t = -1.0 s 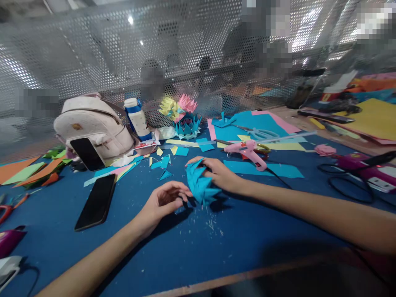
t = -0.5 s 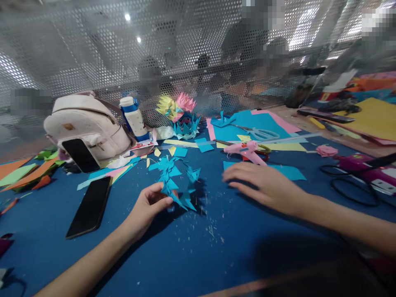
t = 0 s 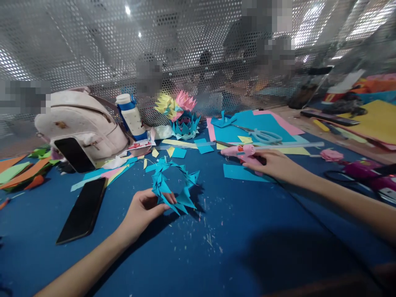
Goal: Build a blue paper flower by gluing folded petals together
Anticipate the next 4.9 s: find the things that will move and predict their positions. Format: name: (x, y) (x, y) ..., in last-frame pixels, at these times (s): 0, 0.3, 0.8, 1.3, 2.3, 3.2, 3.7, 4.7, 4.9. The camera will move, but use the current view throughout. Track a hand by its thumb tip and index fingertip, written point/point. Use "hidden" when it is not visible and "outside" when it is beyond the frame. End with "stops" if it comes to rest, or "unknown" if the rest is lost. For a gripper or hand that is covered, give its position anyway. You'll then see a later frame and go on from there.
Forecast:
blue paper flower ring: (171, 186) (167, 181) stops
pink hot glue gun: (243, 152) (233, 149) (210, 181) stops
left hand: (172, 204)/(172, 205) (168, 199)/(168, 199) (169, 195)/(171, 196) stops
right hand: (243, 163)/(242, 157) (229, 162)/(226, 162) (209, 189)/(216, 189) (209, 190)/(221, 190) (209, 190)/(222, 191) (208, 187)/(221, 188) (207, 187)/(221, 189) (208, 189)/(220, 191) (208, 190)/(220, 192)

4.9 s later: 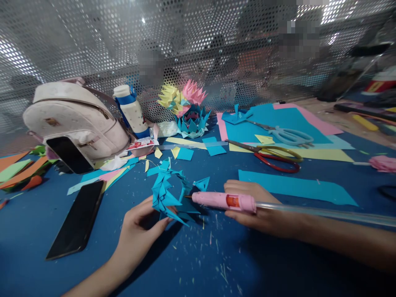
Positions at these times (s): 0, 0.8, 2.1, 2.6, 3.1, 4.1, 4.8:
blue paper flower ring: (170, 193) (172, 191) (163, 192) (161, 193) (165, 193) (163, 193) (169, 203)
pink hot glue gun: (226, 201) (230, 195) (271, 156) (277, 162) stops
left hand: (171, 213)/(174, 216) (172, 210)/(175, 211) (166, 213)/(167, 209) (166, 215)/(165, 211) (167, 212)/(169, 210) (164, 210)/(157, 213) (173, 221)/(168, 210)
right hand: (222, 209)/(238, 211) (224, 203)/(237, 204) (273, 167)/(270, 168) (214, 201)/(214, 196) (201, 190)/(202, 183) (195, 192)/(192, 189) (183, 207)/(181, 207)

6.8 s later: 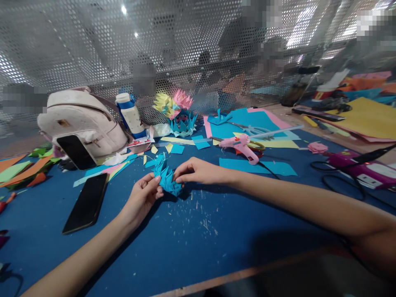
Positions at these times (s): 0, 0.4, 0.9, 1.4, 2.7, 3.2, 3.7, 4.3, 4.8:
blue paper flower ring: (167, 177) (167, 178) (166, 173) (168, 174) (169, 173) (163, 170) (163, 171) stops
left hand: (163, 178)/(159, 178) (163, 177)/(158, 177) (170, 186)/(162, 175) (169, 186)/(166, 189) (170, 186)/(167, 184) (165, 185)/(170, 186) (164, 186)/(172, 186) (164, 188)/(174, 188) (164, 189)/(174, 189)
right hand: (175, 183)/(174, 186) (173, 186)/(176, 189) (171, 176)/(172, 177) (174, 175)/(174, 176) (175, 177)/(171, 173) (175, 177)/(172, 175) (178, 180)/(174, 178) (183, 189)/(179, 181) (183, 190)/(179, 182)

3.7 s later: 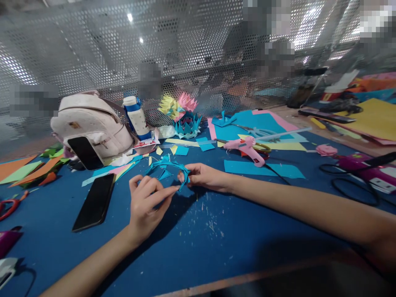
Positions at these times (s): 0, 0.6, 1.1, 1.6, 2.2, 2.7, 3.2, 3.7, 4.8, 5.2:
right hand: (185, 181)/(180, 180) (189, 190)/(185, 183) (190, 191)/(186, 183) (189, 186)/(183, 181) (186, 186)/(185, 183) (186, 191)/(184, 185) (185, 192)/(185, 186) (184, 192)/(184, 187) (184, 194)/(181, 185) (184, 193)/(181, 185)

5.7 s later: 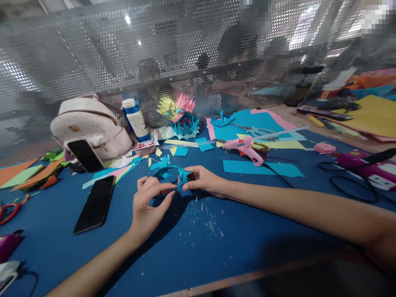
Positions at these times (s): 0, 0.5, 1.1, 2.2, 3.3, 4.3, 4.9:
blue paper flower ring: (171, 176) (172, 175) (160, 174) (163, 175) (165, 177) stops
left hand: (173, 189)/(176, 188) (173, 189)/(176, 188) (164, 181)/(165, 178) (168, 183)/(170, 181) (170, 185)/(172, 183) stops
right hand: (181, 191)/(178, 183) (180, 189)/(178, 182) (180, 181)/(185, 171) (181, 178)/(181, 179) (181, 176)/(181, 178) (179, 183)/(185, 182) (179, 182)/(183, 182)

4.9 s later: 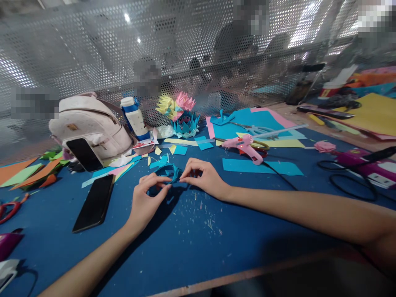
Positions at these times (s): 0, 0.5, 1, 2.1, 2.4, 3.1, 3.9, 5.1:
left hand: (170, 183)/(172, 181) (170, 184)/(172, 182) (169, 182)/(171, 180) (171, 188)/(170, 188) (176, 192)/(174, 186) (168, 182)/(165, 185) stops
right hand: (178, 180)/(182, 181) (179, 175)/(184, 181) (185, 162)/(201, 177) (177, 180)/(173, 178) (177, 181)/(177, 184) (177, 186)/(178, 184) (179, 176)/(178, 181) (183, 182)/(181, 183)

